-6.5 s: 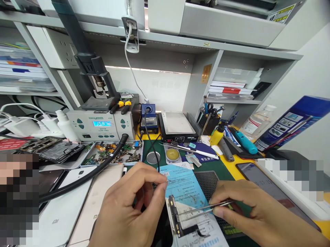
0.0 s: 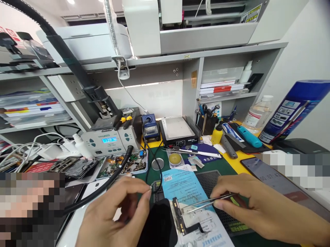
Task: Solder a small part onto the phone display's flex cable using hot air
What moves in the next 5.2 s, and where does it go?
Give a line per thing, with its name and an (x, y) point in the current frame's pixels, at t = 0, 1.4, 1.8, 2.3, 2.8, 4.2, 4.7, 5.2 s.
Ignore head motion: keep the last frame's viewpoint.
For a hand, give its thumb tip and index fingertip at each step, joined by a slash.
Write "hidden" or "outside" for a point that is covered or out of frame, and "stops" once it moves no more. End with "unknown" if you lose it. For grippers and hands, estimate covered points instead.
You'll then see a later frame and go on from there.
metal tweezers: (207, 202) (204, 187) (203, 189) (202, 189) (202, 189) (216, 193) stops
tiny electronic part: (152, 187) (146, 178) (147, 178) (146, 178) (147, 178) (150, 183) (150, 185) (148, 189)
left hand: (146, 193)/(148, 195) (146, 180)/(140, 179) (144, 182)/(139, 176) (143, 181)/(139, 180) (141, 183)/(137, 178) (148, 184)/(142, 181) (149, 186)/(146, 186) (148, 184)/(147, 187)
right hand: (214, 200)/(214, 203) (210, 185)/(216, 190) (208, 187)/(215, 193) (205, 188)/(214, 193) (206, 192)/(214, 196) (218, 202)/(214, 196) (220, 204)/(214, 193) (219, 202)/(213, 192)

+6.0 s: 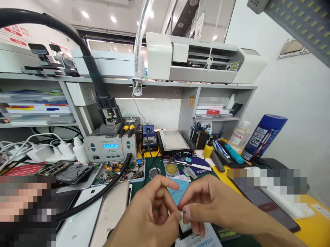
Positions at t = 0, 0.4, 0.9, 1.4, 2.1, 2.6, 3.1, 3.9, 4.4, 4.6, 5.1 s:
tiny electronic part: (181, 213) (180, 221) (179, 213) (179, 213) (178, 216) (178, 214) (177, 214) (177, 209) (177, 208) (178, 206) (175, 208)
left hand: (183, 218)/(178, 193) (179, 222)/(178, 200) (180, 209)/(175, 201) (180, 208)/(176, 200) (180, 213)/(176, 202) stops
right hand: (180, 214)/(181, 215) (182, 222)/(183, 222) (182, 223)/(182, 217) (180, 221)/(181, 217) (181, 226)/(182, 218) (180, 223)/(181, 218) (179, 221)/(181, 218) (178, 212)/(175, 216) (179, 211)/(176, 213) (183, 204)/(179, 209) (186, 211)/(178, 217)

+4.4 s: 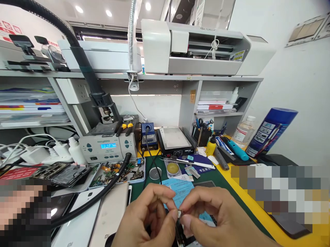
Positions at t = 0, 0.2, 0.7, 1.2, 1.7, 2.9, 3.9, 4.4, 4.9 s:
tiny electronic part: (179, 214) (181, 212) (177, 215) (175, 212) (177, 212) (167, 196) (167, 198) (174, 208) (175, 203)
right hand: (181, 218)/(179, 220) (187, 209)/(182, 216) (190, 220)/(181, 226) (177, 231)/(177, 224) (177, 220)/(180, 221) (178, 206)/(185, 214) (178, 207)/(184, 218) (178, 201)/(182, 211) (174, 193)/(176, 207)

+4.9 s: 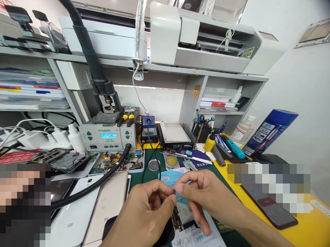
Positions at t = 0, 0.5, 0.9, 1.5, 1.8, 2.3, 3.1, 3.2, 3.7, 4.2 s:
tiny electronic part: (175, 192) (172, 192) (171, 188) (174, 191) (174, 191) (174, 192) (177, 198) (179, 202) (177, 198) (178, 198)
left hand: (179, 193)/(174, 205) (176, 191)/(172, 209) (175, 187)/(172, 202) (177, 191)/(174, 206) (179, 191)/(175, 205) (179, 190)/(174, 208) (180, 205)/(173, 205) (182, 205)/(174, 208) (181, 199)/(174, 207) (182, 199)/(175, 208)
right hand: (175, 183)/(175, 196) (180, 181)/(177, 190) (180, 181)/(179, 186) (173, 189)/(172, 196) (172, 191)/(175, 198) (175, 198)/(175, 196) (170, 203)/(180, 200) (171, 205)/(181, 201) (175, 201)/(181, 199) (174, 203)/(181, 199)

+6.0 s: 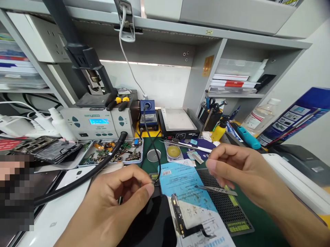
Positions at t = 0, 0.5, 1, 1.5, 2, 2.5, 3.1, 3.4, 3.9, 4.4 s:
tiny electronic part: (154, 184) (155, 200) (157, 194) (173, 208) (173, 204) hidden hidden hidden hidden hidden
left hand: (153, 182)/(148, 196) (148, 197)/(146, 210) (155, 191)/(148, 206) (174, 215)/(165, 220) (167, 215)/(164, 219) (103, 143)/(108, 150) (118, 111)/(113, 105) (120, 115)/(116, 108) (117, 119)/(114, 111) (117, 118)/(114, 108)
right hand: (204, 163)/(211, 171) (199, 178)/(202, 185) (198, 173)/(202, 184) (172, 222)/(166, 211) unknown

